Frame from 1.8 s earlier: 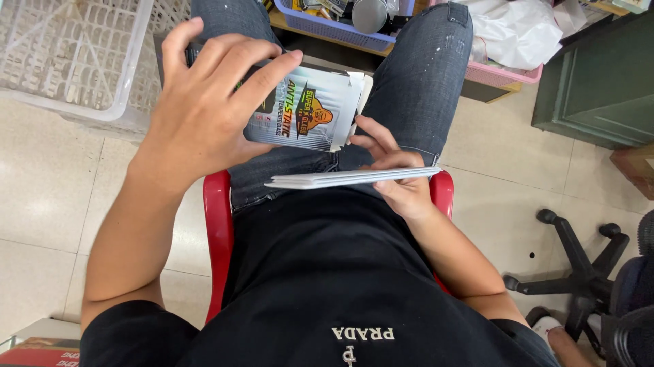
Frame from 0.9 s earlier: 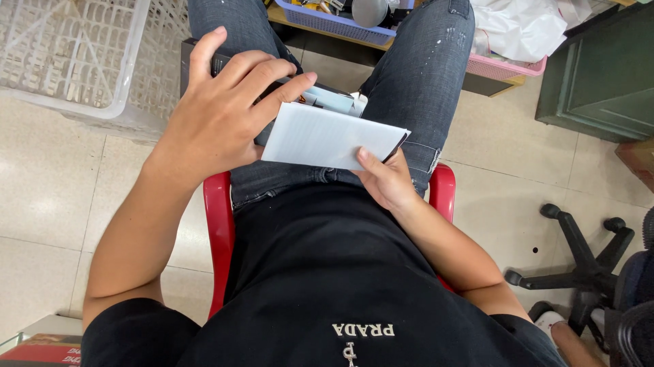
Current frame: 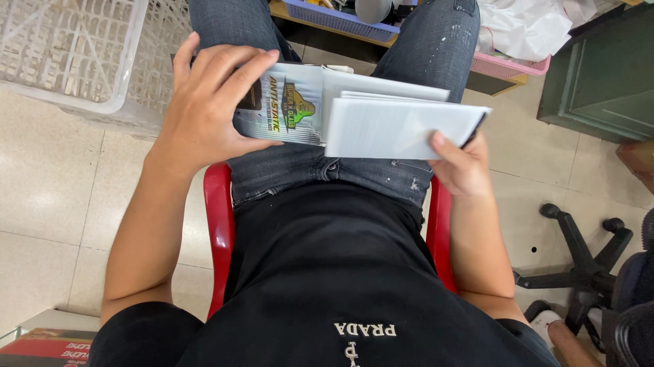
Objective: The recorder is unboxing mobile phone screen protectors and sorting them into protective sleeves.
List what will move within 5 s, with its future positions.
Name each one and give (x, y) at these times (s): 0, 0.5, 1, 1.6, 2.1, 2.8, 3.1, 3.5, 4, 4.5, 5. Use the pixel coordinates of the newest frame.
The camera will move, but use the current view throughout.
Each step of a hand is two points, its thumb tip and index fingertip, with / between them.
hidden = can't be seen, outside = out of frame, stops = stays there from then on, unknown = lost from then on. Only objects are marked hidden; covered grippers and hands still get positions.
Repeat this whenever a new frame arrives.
silver and black screen protector box: (261, 102) (232, 85) (102, 58) (100, 63) (100, 63) (100, 63) (100, 63) (88, 60) (244, 96) (258, 125) (258, 125)
white protective sleeve: (405, 131) (440, 140) (424, 147) (424, 156) (458, 156) (448, 147) (430, 147) (285, 190) (295, 188) (337, 195) (411, 197)
stack of white sleeves: (386, 90) (382, 107) (364, 155) (365, 160) (407, 151) (392, 159) (465, 146) stops
left hand: (279, 146)/(273, 58) (257, 139)/(221, 43) (138, 87)/(63, 42) (193, 47)/outside (398, 149)/(403, 131) (380, 129)/(387, 118) (288, 57)/(285, 35) (140, 100)/(60, 46) (269, 134)/(222, 69) (298, 149)/(289, 98) (354, 182)/(354, 173)
right hand: (437, 137)/(436, 115) (474, 141)/(471, 110) (444, 141)/(440, 115) (432, 150)/(437, 120) (458, 135)/(464, 120) (494, 109)/(489, 103) (485, 106)/(479, 98) (360, 122)/(352, 115) (368, 127)/(360, 118) (388, 137)/(384, 131) (510, 105)/(509, 106)

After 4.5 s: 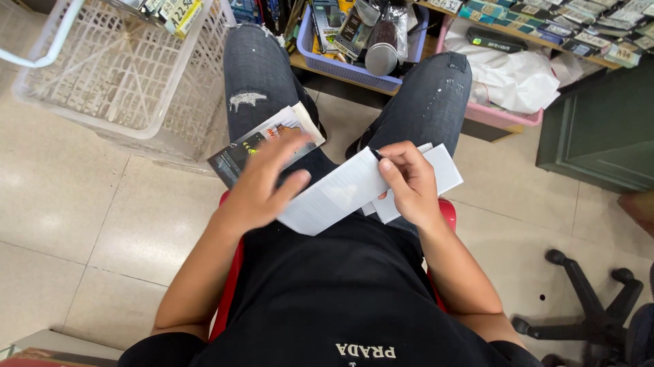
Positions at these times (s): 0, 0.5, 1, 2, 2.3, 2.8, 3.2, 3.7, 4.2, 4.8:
white protective sleeve: (335, 194) (392, 193) (406, 199) (402, 189) stops
black screen protector with gold logo: hidden (442, 158) (481, 158) (345, 166) (337, 151) (350, 164) (364, 182) (343, 153) (362, 183) (385, 185)
left hand: (304, 170)/(299, 126) (353, 201)/(353, 195) (382, 195)/(379, 175) (314, 163)/(369, 175) (305, 145)/(355, 147) (314, 155)/(353, 159) (341, 171)/(386, 191) (310, 149)/(352, 155) (332, 171)/(372, 190) (363, 182)/(384, 207)
right hand: (383, 163)/(380, 158) (487, 137)/(487, 139) (563, 132)/(559, 131) (387, 169)/(391, 132) (333, 238)/(317, 207) (359, 228)/(334, 182) (401, 183)/(377, 135) (344, 251)/(321, 204) (381, 225)/(361, 163) (411, 160)/(414, 136)

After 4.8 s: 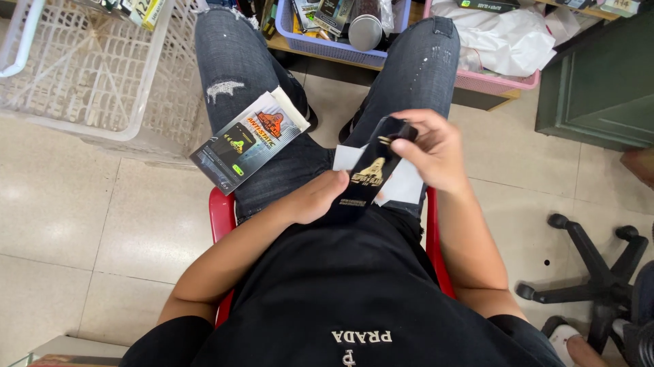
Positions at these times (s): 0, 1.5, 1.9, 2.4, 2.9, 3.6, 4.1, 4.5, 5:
silver and black screen protector box: (249, 141) (249, 141) (249, 141) (249, 141) (249, 141) (249, 141) (255, 139) (265, 139) (274, 144)
white protective sleeve: (399, 183) (370, 145) (374, 151) (373, 153) (370, 144) (368, 141) (342, 95) (335, 102) (352, 120)
black screen protector with gold logo: (370, 172) (554, 122) (537, 114) (494, 128) (427, 127) hidden hidden hidden hidden
left hand: (347, 171)/(373, 194) (369, 160)/(374, 108) (367, 151)/(373, 146) (367, 153)/(368, 145) (367, 144)/(367, 137) (365, 139)/(364, 129) (294, 173)/(281, 114) (295, 160)/(274, 96) (310, 167)/(301, 105)
right hand: (395, 144)/(397, 118) (649, 145)/outside (626, 135)/outside (587, 133)/(653, 114) (494, 119)/(525, 103) (387, 153)/(389, 124) (391, 99)/(390, 88) (387, 109)/(388, 93) (394, 125)/(393, 104)

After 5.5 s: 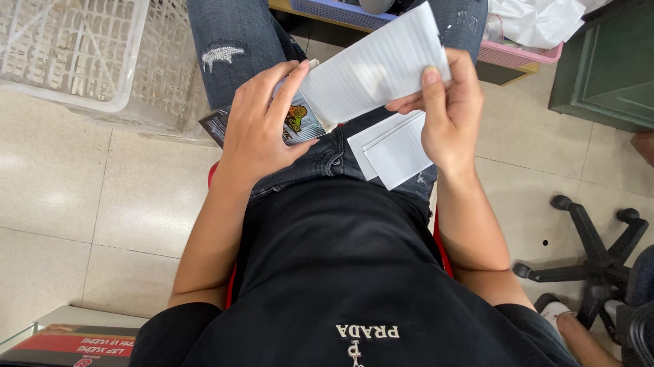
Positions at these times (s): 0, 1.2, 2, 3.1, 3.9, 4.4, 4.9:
silver and black screen protector box: (278, 114) (272, 133) (260, 140) stops
white protective sleeve: hidden (422, 142) (440, 139) (402, 163) (435, 153) (415, 147) (415, 147)
black screen protector with gold logo: hidden hidden hidden (576, 99) (507, 143) (435, 148) (359, 121)
left hand: (317, 138)/(304, 65) (329, 145)/(303, 67) (375, 159)/(383, 104) (385, 170)/(385, 172) (413, 149)/(429, 116) (382, 121)/(442, 179) (323, 113)/(386, 121)
right hand: (430, 70)/(422, 59) (440, 137)/(467, 98) (444, 119)/(460, 117) outside (568, 30)/(558, 36) (547, 67)/(475, 55) (411, 105)/(404, 51)

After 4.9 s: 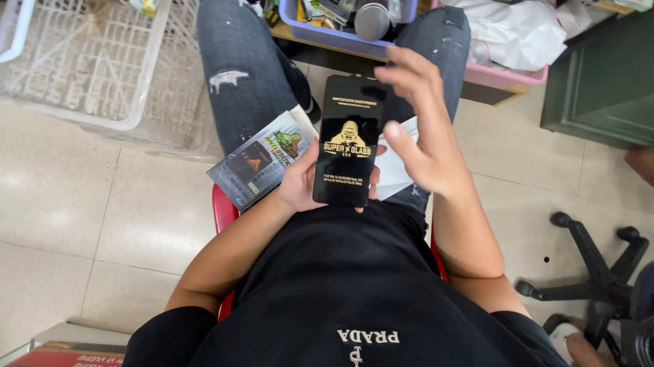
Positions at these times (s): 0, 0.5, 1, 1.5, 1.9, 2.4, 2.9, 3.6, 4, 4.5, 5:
white protective sleeve: (393, 171) (393, 171) (393, 171) (393, 171) (393, 171) (393, 171) (393, 171) (400, 160) (385, 152) (370, 94) (365, 149)
black screen protector with gold logo: (349, 141) (308, 122) (311, 117) (328, 122) (349, 135) (369, 156) (367, 161) (467, 95) (479, 90) (565, 79) (562, 101)
left hand: (315, 134)/(375, 140) (270, 128)/(332, 119) (273, 131)/(336, 121) (287, 144)/(335, 129) (310, 156)/(350, 149) (338, 174)/(368, 187) (336, 167)/(373, 183) (393, 165)/(396, 141) (388, 149)/(396, 121) (352, 100)/(360, 85) (350, 127)/(357, 122)
right hand: (390, 124)/(385, 78) (319, 231)/(298, 200) (326, 220)/(304, 184) (345, 219)/(318, 179) (360, 212)/(333, 168) (392, 194)/(363, 141) (447, 122)/(412, 68) (513, 85)/(516, 94) (528, 81)/(532, 86) outside (647, 118)/outside

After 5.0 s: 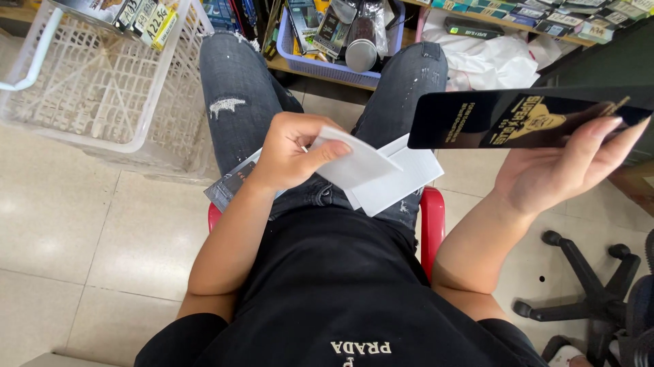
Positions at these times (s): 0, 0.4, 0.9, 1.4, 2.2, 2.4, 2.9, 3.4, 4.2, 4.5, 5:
silver and black screen protector box: (233, 180) (233, 180) (233, 180) (233, 180) (233, 180) (233, 180) (233, 180) (233, 180) (269, 165) (274, 163) (280, 154)
white protective sleeve: (353, 160) (352, 153) (353, 152) (352, 149) (365, 132) (363, 135) (363, 127) (355, 137) (361, 131) (344, 122) (357, 146)
black screen protector with gold logo: (531, 117) (497, 148) (462, 142) (425, 136) (389, 99) (381, 109) (381, 106) hidden hidden hidden hidden
left hand: (342, 144)/(349, 140) (352, 159)/(352, 150) (352, 151)/(351, 143) (356, 146)/(356, 135) (336, 120)/(348, 105) (332, 125)/(347, 104) (337, 129)/(350, 111) (342, 129)/(357, 113) (309, 163)/(292, 119) (299, 187)/(287, 135) (305, 165)/(270, 128)
right hand: (605, 130)/(647, 93) (573, 157)/(630, 131) (516, 150)/(584, 119) (459, 138)/(498, 102) (396, 130)/(433, 85) (400, 134)/(424, 97) (387, 150)/(402, 117) (366, 169)/(375, 121) (408, 117)/(418, 113) (392, 122)/(408, 98) (417, 147)/(429, 128)

